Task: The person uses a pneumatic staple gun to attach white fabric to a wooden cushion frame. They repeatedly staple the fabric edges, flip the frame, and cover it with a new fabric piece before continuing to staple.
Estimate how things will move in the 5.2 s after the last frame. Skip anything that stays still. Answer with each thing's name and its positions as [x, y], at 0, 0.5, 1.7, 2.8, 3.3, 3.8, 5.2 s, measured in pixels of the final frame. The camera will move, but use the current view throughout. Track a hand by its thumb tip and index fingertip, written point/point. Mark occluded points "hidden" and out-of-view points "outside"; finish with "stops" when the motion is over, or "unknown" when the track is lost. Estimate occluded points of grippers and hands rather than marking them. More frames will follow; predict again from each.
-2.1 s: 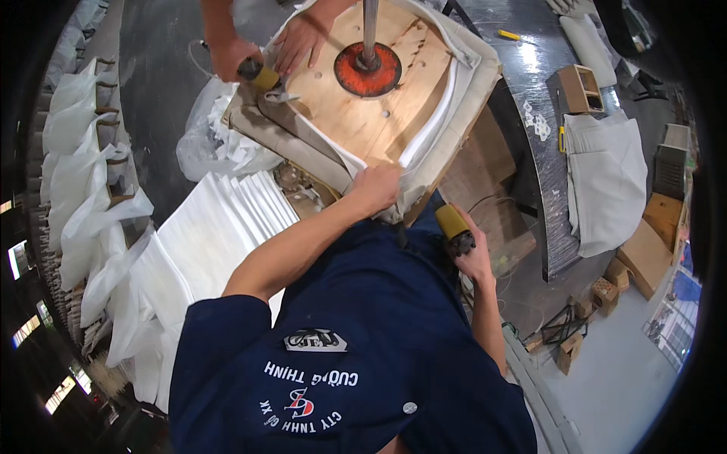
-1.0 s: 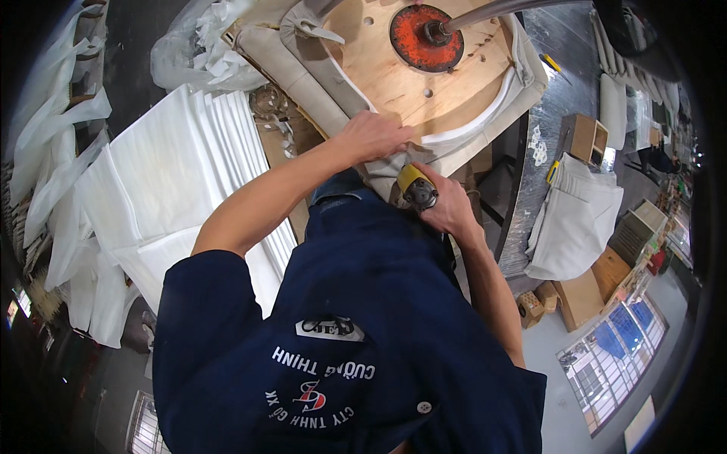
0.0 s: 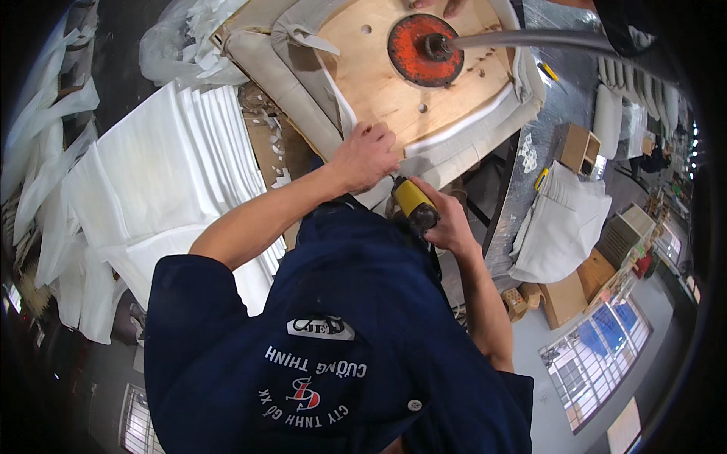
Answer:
yellow pneumatic staple gun: [415, 203] [417, 193] [527, 125] [526, 123] [503, 141] [479, 158] [480, 175]
left hand: [394, 171]/[385, 162] [388, 165]/[379, 159] [494, 85]/[510, 79] [463, 156]/[480, 125] [449, 150]/[465, 117] [422, 148]/[427, 114] [418, 203]/[423, 184]
right hand: [415, 220]/[413, 177] [412, 207]/[413, 167] [517, 129]/[514, 125] [515, 131]/[513, 127] [489, 149]/[489, 146] [465, 166]/[465, 160] [477, 194]/[469, 162]

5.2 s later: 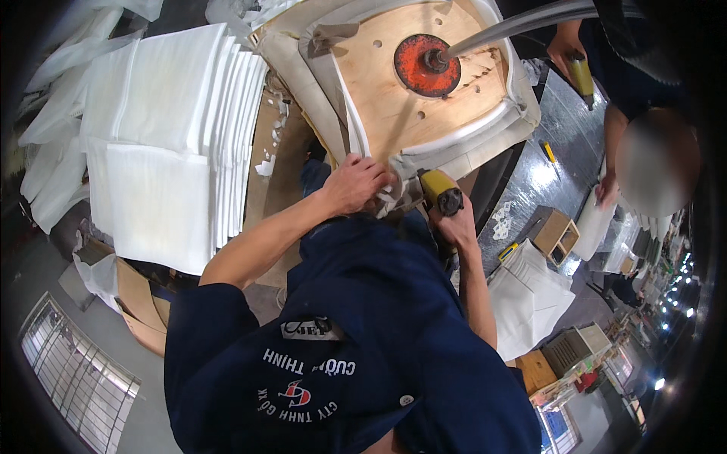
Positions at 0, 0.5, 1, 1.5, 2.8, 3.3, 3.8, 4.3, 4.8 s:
yellow pneumatic staple gun: [441, 192] [425, 173] [411, 211] [399, 202] [429, 203] [414, 204] [412, 209] [405, 202] [397, 187]
left hand: [372, 201]/[383, 184] [362, 185]/[370, 180] [359, 188]/[354, 187] [366, 195]/[364, 190] [369, 192]/[378, 187] [352, 197]/[351, 195] [357, 196]/[355, 192] [360, 194]/[366, 188] [359, 194]/[365, 185]
right hand: [432, 209]/[434, 177] [417, 194]/[416, 163] [418, 228]/[410, 186] [408, 218]/[394, 179] [429, 221]/[427, 184] [421, 220]/[408, 178] [424, 221]/[403, 180] [415, 211]/[393, 174] [412, 203]/[386, 160]

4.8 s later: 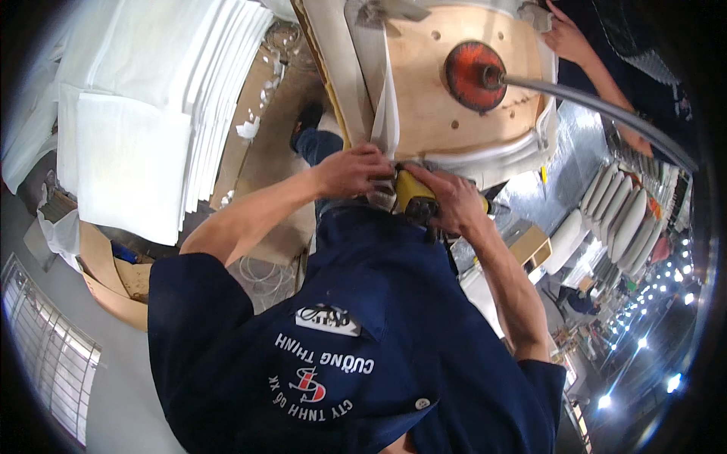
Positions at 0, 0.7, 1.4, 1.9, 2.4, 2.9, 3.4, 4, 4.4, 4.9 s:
yellow pneumatic staple gun: [416, 195] [436, 194] [386, 213] [388, 211] [405, 201] [415, 198] [396, 203] [415, 203] [421, 202] [424, 195]
wooden seat cushion with white upholstery: [466, 83] [468, 87] [486, 102] [493, 115] [493, 110] [494, 112] [489, 105] [486, 96] stops
left hand: [369, 191]/[378, 183] [382, 193]/[388, 187] [411, 191]/[412, 182] [432, 184]/[426, 172] [435, 184]/[433, 174] [437, 189]/[431, 177] [426, 174]/[430, 166] [430, 179]/[434, 182] stops
right hand: [426, 213]/[411, 165] [436, 211]/[435, 170] [367, 210]/[408, 214] [373, 202]/[409, 219] [393, 194]/[418, 208] [407, 195]/[423, 205] [384, 199]/[412, 209] [406, 197]/[425, 205] [413, 196]/[433, 204] [416, 190]/[435, 198]

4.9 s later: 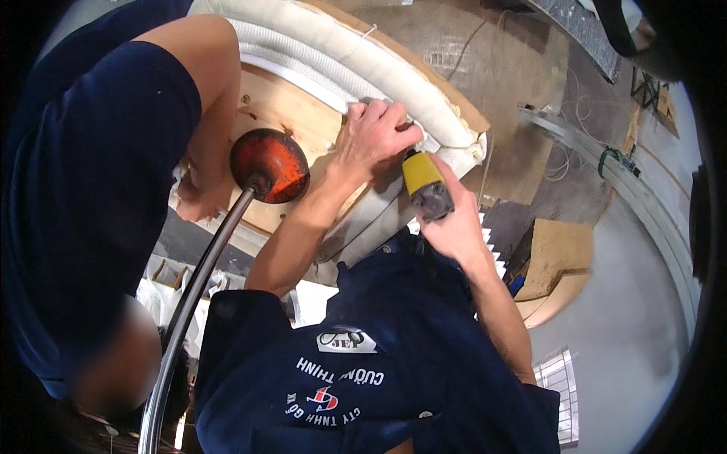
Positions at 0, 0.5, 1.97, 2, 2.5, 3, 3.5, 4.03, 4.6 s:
yellow pneumatic staple gun: [426, 184] [417, 187] [421, 81] [419, 81] [413, 79] [410, 115] [412, 168] [433, 185] [408, 199]
left hand: [406, 139]/[406, 145] [407, 136]/[405, 142] [434, 155]/[415, 111] [433, 156]/[412, 112] [425, 154]/[395, 111] [416, 159]/[373, 121] [410, 170]/[357, 133] [424, 216]/[403, 183] [414, 226]/[384, 196]
right hand: [421, 204]/[429, 155] [413, 211]/[421, 156] [431, 102]/[440, 99] [427, 106]/[437, 103] [424, 110]/[428, 97] [417, 143]/[417, 126] [410, 193]/[405, 170] [425, 203]/[418, 188] [405, 216]/[400, 198]

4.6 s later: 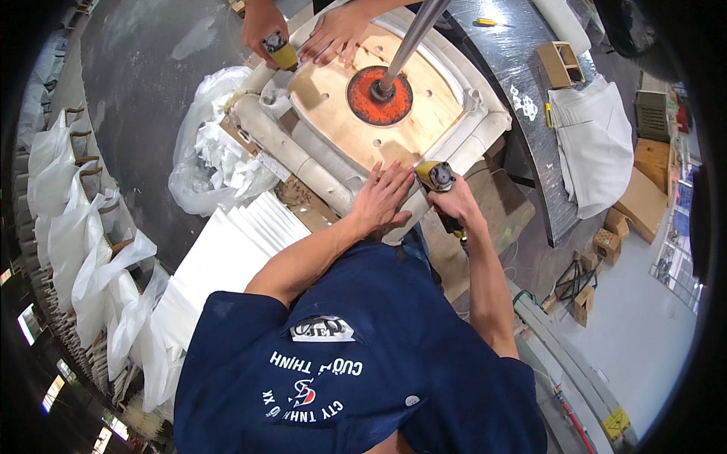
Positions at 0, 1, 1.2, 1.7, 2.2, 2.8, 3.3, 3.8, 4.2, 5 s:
yellow pneumatic staple gun: [437, 182] [411, 201] [409, 204] [464, 253] [531, 220] [535, 126] [524, 105] [530, 97] [531, 104] [531, 104]
wooden seat cushion with white upholstery: [377, 104] [376, 102] [378, 104] [368, 99] [362, 87] stops
left hand: [409, 218]/[410, 179] [389, 212]/[395, 179] [387, 211]/[394, 180] [381, 193]/[380, 170] [521, 219]/[511, 204] [527, 112]/[517, 110] [519, 88]/[506, 88] [534, 109]/[529, 108] [578, 140]/[575, 118] [605, 176]/[601, 176]
right hand: [429, 191]/[428, 182] [407, 215]/[409, 189] [406, 220]/[405, 190] [457, 262]/[457, 233] [515, 229]/[534, 209] [546, 246]/[548, 243] [554, 240]/[552, 238] [572, 213]/[571, 210] [569, 197]/[567, 193] [597, 179]/[589, 172]

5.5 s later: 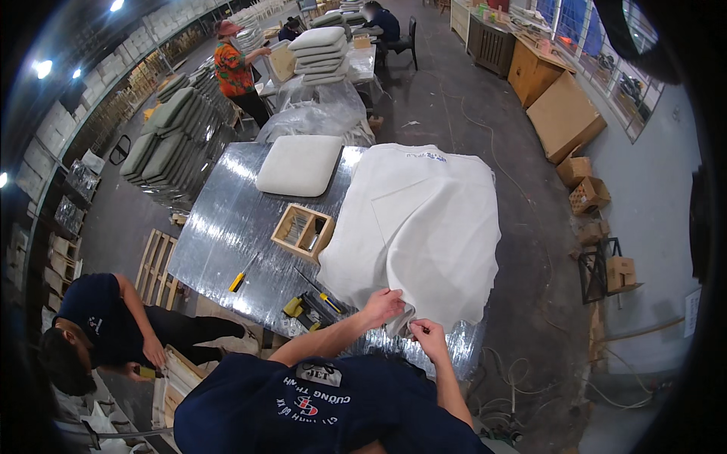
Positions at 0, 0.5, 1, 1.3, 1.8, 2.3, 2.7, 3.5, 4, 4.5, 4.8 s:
white fabric cover: [420, 233] [425, 253] [496, 304] [465, 347] [397, 391] [365, 408] [359, 374] [284, 348] [177, 411] [186, 406] [199, 406]
left hand: [399, 291]/[402, 292] [358, 228]/[372, 224] [322, 247]/[327, 245] [353, 349]/[354, 345] [357, 413]/[358, 394] [312, 432]/[306, 426] [297, 430]/[291, 424] [207, 350]/[208, 346] [176, 445]/[181, 426] [195, 439]/[205, 430] [184, 449]/[184, 438]
right hand: [410, 325]/[410, 323] [483, 312]/[486, 306] [556, 366]/[549, 353] [477, 342]/[469, 337] [361, 394]/[363, 397] outside [330, 385]/[332, 381] [352, 378]/[354, 379] [214, 433]/[217, 432] [182, 419]/[192, 423] [242, 400]/[249, 399]

